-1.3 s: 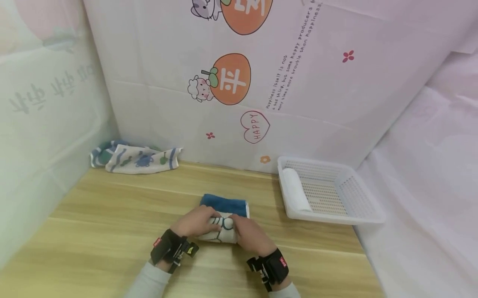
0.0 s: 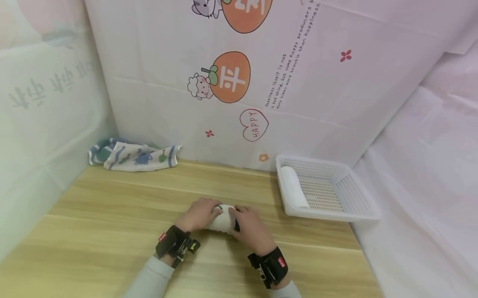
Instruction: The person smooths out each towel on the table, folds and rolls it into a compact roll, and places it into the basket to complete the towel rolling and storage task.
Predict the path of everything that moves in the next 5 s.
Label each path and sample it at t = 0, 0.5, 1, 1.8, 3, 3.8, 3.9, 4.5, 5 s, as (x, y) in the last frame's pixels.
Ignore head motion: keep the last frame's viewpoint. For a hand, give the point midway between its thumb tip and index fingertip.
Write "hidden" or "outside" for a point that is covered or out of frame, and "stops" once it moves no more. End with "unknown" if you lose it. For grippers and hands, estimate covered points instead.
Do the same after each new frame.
blue and cream lettered towel: (223, 219) (225, 218) (226, 218) (226, 216) (319, 176) (308, 183) (309, 183) (311, 187) (311, 187)
left hand: (228, 208) (228, 213) (229, 211) (227, 217) (299, 208) (296, 206) (292, 203) (194, 174) (148, 161)
right hand: (234, 218) (236, 211) (237, 217) (238, 222) (330, 186) (313, 195) (315, 194) (281, 176) (215, 202)

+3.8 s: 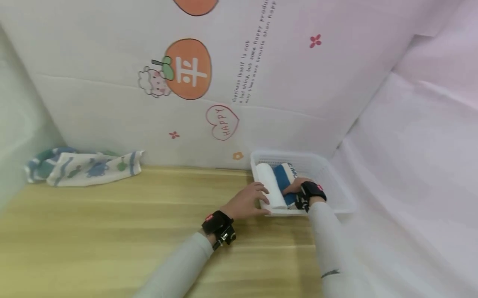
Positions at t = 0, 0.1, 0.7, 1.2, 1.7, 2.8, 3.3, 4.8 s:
blue, green and white wavy-striped towel: (84, 167) (84, 167) (84, 167) (84, 164) (119, 182) (184, 215) (205, 213) (164, 217)
left hand: (272, 209) (268, 206) (158, 183) (103, 171) (138, 194) (187, 224) (176, 213) (88, 235)
right hand: (292, 192) (293, 191) (252, 180) (177, 216) (176, 222) (213, 210) (258, 196) (251, 234)

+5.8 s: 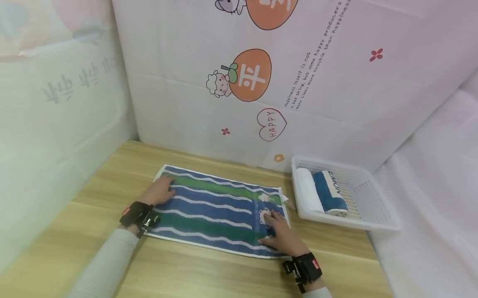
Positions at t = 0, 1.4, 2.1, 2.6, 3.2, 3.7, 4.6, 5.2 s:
blue, green and white wavy-striped towel: (218, 212) (217, 216) (216, 215) (216, 213) (214, 221) (213, 225) (216, 218) (216, 217)
left hand: (178, 185) (176, 169) (177, 171) (167, 165) (155, 197) (144, 223) (182, 225) (220, 235)
right hand: (265, 228) (279, 189) (276, 194) (288, 188) (286, 217) (288, 240) (263, 244) (244, 239)

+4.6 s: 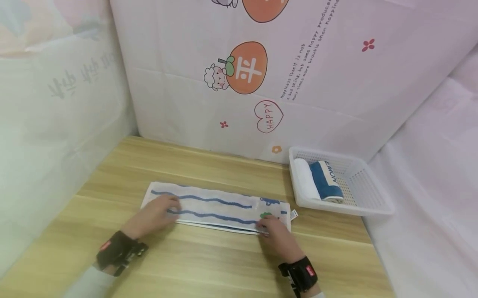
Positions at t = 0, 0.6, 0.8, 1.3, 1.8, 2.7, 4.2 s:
blue, green and white wavy-striped towel: (217, 209) (217, 208) (216, 209) (216, 211) (216, 199) (218, 197) (250, 194)
left hand: (184, 216) (221, 224) (220, 228) (190, 205) (183, 190) (161, 188) (253, 182)
right hand: (262, 232) (244, 228) (244, 229) (248, 220) (246, 208) (246, 205) (258, 188)

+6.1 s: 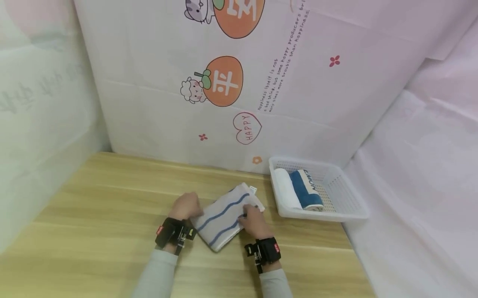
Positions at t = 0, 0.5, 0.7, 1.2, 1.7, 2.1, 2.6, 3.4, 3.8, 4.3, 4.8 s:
blue, green and white wavy-striped towel: (226, 217) (225, 215) (218, 209) (214, 209) (215, 204) (214, 203) (216, 203) (217, 207) (216, 215) (214, 213) (211, 216)
left hand: (203, 215) (217, 223) (213, 234) (211, 237) (215, 234) (214, 229) (214, 223) (217, 222) (217, 221) (217, 220) (214, 215)
right hand: (245, 216) (236, 223) (231, 214) (225, 229) (220, 235) (220, 225) (224, 227) (227, 226) (223, 220) (220, 228) (221, 217)

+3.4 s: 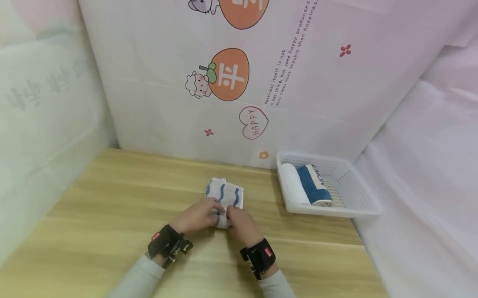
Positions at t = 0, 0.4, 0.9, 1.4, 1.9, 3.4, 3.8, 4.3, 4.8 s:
blue, green and white wavy-striped towel: (224, 203) (223, 211) (221, 209) (217, 212) (218, 216) (214, 220) (214, 218) (233, 208) (280, 192)
left hand: (224, 218) (224, 217) (223, 216) (221, 211) (224, 211) (214, 226) (213, 224) (234, 213) (285, 192)
right hand: (234, 222) (230, 217) (227, 224) (227, 214) (221, 212) (221, 222) (221, 221) (240, 212) (287, 198)

